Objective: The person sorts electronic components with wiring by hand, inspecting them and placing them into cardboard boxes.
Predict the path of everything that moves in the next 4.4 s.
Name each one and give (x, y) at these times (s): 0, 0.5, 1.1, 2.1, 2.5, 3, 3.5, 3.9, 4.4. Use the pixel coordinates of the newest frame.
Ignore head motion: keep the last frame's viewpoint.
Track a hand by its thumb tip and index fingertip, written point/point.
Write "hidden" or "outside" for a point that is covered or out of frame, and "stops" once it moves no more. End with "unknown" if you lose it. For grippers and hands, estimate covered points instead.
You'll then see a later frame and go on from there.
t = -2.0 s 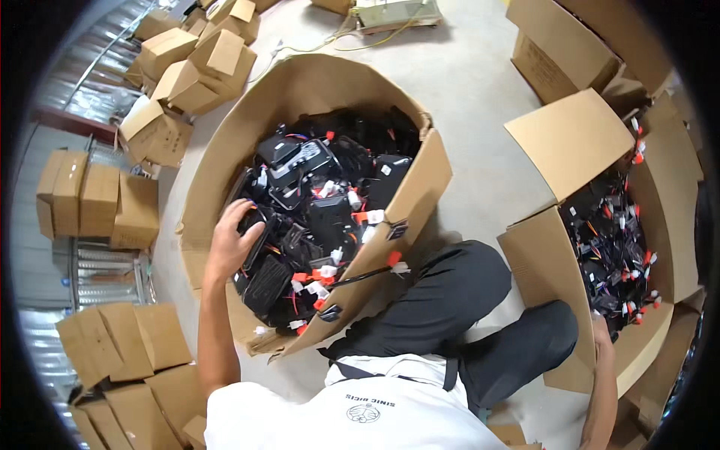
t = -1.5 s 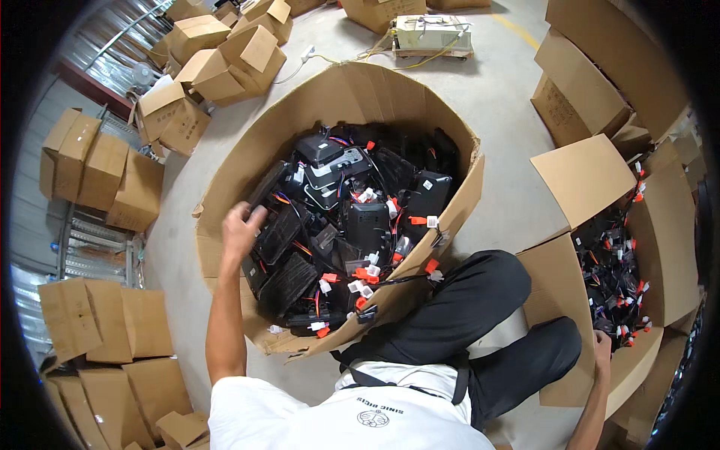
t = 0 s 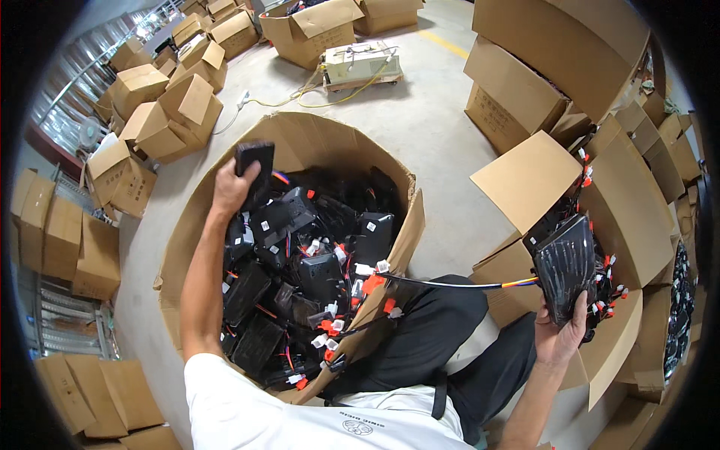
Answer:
black display unit with cable: (565, 265) (662, 308) (514, 311) (534, 329) (570, 317) (622, 327) (678, 326) (580, 347) (569, 342)
black display unit with cable: (254, 171) (347, 191) (435, 276) hidden hidden (557, 305) (644, 302) (560, 353) hidden
left hand: (259, 166)/(255, 158) (313, 141)/(339, 145) (437, 225)/(469, 243) (469, 286)/(476, 240) (487, 219)/(492, 219) (543, 308)/(584, 265) (555, 289)/(601, 267) (504, 316)/(523, 299) (501, 313)/(518, 298)
right hand: (585, 296)/(576, 276) (535, 266)/(569, 226) (481, 317)/(501, 307) (490, 335)/(510, 298) (569, 285)/(525, 273) (615, 284)/(567, 265) (671, 313)/(664, 303) (579, 337)/(570, 343) (559, 357)/(571, 352)

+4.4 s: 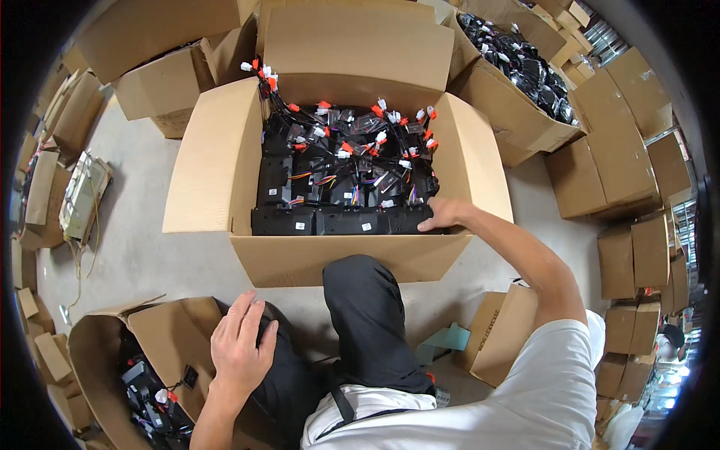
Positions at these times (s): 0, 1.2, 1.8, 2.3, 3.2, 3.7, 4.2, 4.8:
black display unit with cable: (405, 220) (356, 209) hidden hidden hidden hidden hidden hidden
black display unit with cable: hidden hidden outside (179, 446) (273, 207) (110, 305) outside (457, 443)
black display unit with cable: hidden hidden (144, 371) (144, 371) (148, 371) hidden hidden (285, 197)
left hand: (269, 325)/(259, 303) (275, 327)/(263, 311) (276, 351)/(260, 343) outside/(169, 447) (149, 373)/(129, 367) unknown
right hand: (421, 229)/(431, 208) (259, 169)/(262, 152) (287, 183)/(281, 169) (359, 197)/(356, 186) (402, 166)/(339, 170) (235, 225)/(209, 181) (226, 256)/(165, 244) (329, 259)/(394, 181)

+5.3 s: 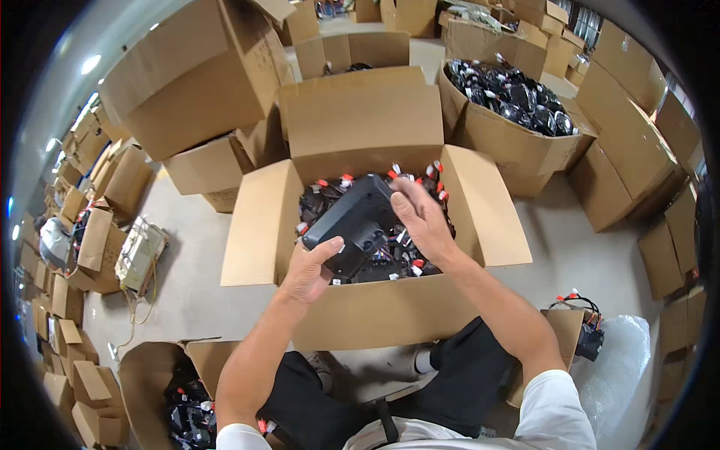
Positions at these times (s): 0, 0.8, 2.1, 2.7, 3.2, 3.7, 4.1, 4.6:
black display unit with cable: (353, 225) (360, 249) (428, 182) stops
black display unit with cable: hidden hidden hidden hidden hidden (228, 419) (237, 421) (128, 417)
left hand: (338, 235)/(341, 219) (322, 246)/(337, 252) (425, 183)/(424, 184) (423, 181)/(413, 184) (360, 238)/(358, 227) (239, 429)/(215, 416) (250, 428)/(230, 420) (107, 412)/(104, 391)
right hand: (395, 196)/(394, 187) (372, 229)/(379, 224) (423, 269)/(423, 241) (424, 281)/(424, 252) (405, 298)/(399, 274) (392, 297)/(381, 272) (384, 296)/(369, 272) (201, 439)/(153, 378)

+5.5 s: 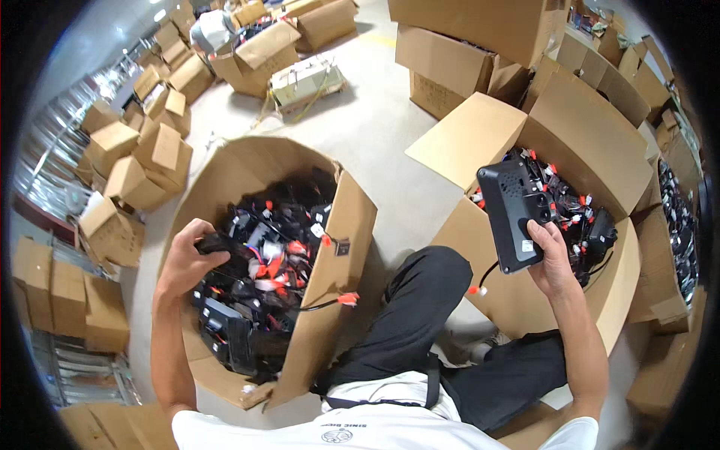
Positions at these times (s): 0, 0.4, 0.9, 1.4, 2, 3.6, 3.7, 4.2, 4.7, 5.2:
black display unit with cable: (512, 215) (527, 218) (482, 211) (439, 248) (478, 212) (513, 198) (526, 189) (544, 204) (585, 124) (577, 210)
black display unit with cable: (219, 245) (238, 134) (438, 242) (405, 276) (449, 218) hidden hidden hidden (618, 136) (579, 203)
left hand: (223, 258)/(216, 240) (226, 104)/(224, 102) (454, 134)/(451, 163) (444, 218)/(448, 196) (423, 161)/(430, 188) (299, 183)/(297, 185) (324, 187)/(321, 173) (540, 188)/(520, 124) (572, 103)/(568, 102) (581, 207)/(575, 199)
right hand: (530, 223)/(522, 216) (547, 224)/(536, 222) (500, 222)/(489, 209) (458, 245)/(445, 244) (478, 263)/(497, 218) (545, 223)/(531, 200) (553, 223)/(538, 195) (572, 229)/(561, 198) (549, 261)/(516, 233) (589, 276)/(598, 261)

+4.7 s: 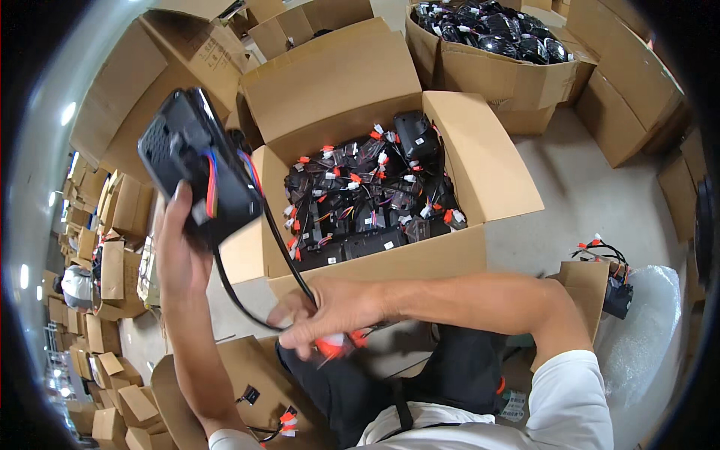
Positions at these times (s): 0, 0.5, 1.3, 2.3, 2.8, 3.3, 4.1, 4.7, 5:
black display unit with cable: (221, 157) (373, 151) (380, 156) hidden hidden hidden hidden hidden hidden
black display unit with cable: (197, 166) (365, 142) (374, 145) hidden hidden hidden hidden (374, 145) (374, 145)
black display unit with cable: hidden hidden hidden hidden (255, 406) (229, 369) (162, 169) (294, 203) (308, 234)
black display unit with cable: hidden hidden hidden hidden (401, 210) (382, 220) (245, 219) (327, 240) (326, 261)
left hand: (178, 186)/(194, 166) (370, 147)/(365, 145) (374, 142)/(377, 148) (157, 355)/(163, 351) (255, 402)/(254, 406) (251, 392)/(244, 384) (152, 213)/(176, 181) (264, 208)/(282, 214) (277, 229)/(297, 238)
right hand: (284, 327)/(274, 306) (428, 196)/(428, 169) (441, 169)/(432, 147) (451, 191)/(444, 171) (411, 217)/(400, 203) (387, 230)/(381, 220) (248, 247)/(246, 213) (367, 232)/(344, 223) (360, 246)/(330, 232)

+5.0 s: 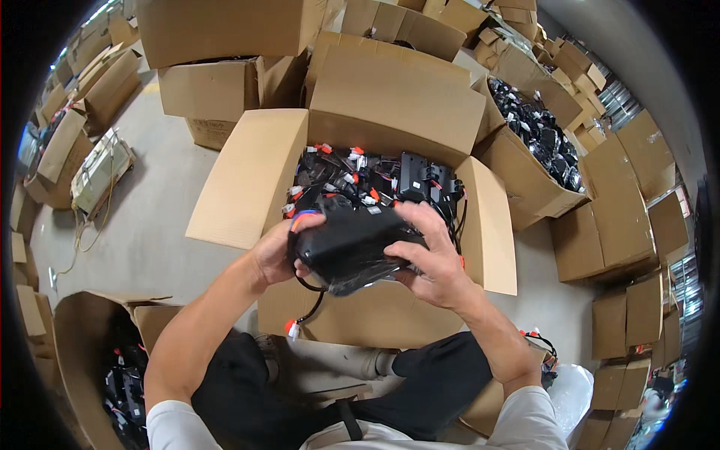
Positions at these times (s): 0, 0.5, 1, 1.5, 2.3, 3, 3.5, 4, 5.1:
black display unit with cable: (354, 236) (362, 265) (387, 272) (405, 276) (407, 219) (400, 251) (399, 257) (307, 99) (367, 172)
black display unit with cable: (362, 272) (351, 320) (377, 324) (376, 335) (391, 260) hidden hidden (322, 146) hidden
left hand: (317, 213)/(332, 232) (330, 249)/(333, 251) (269, 198)/(287, 195) (358, 309)/(376, 298) (364, 265)/(359, 245) (370, 247)/(388, 243) (376, 270)/(375, 262) (273, 127)/(290, 122) (366, 174)/(362, 179)
right hand: (400, 271)/(393, 250) (392, 289)/(401, 291) (420, 294)/(432, 303) (427, 302)/(419, 296) (436, 268)/(456, 208) (474, 210)/(438, 217) (485, 205)/(433, 205) (366, 286)/(358, 280) (421, 257)/(426, 236)

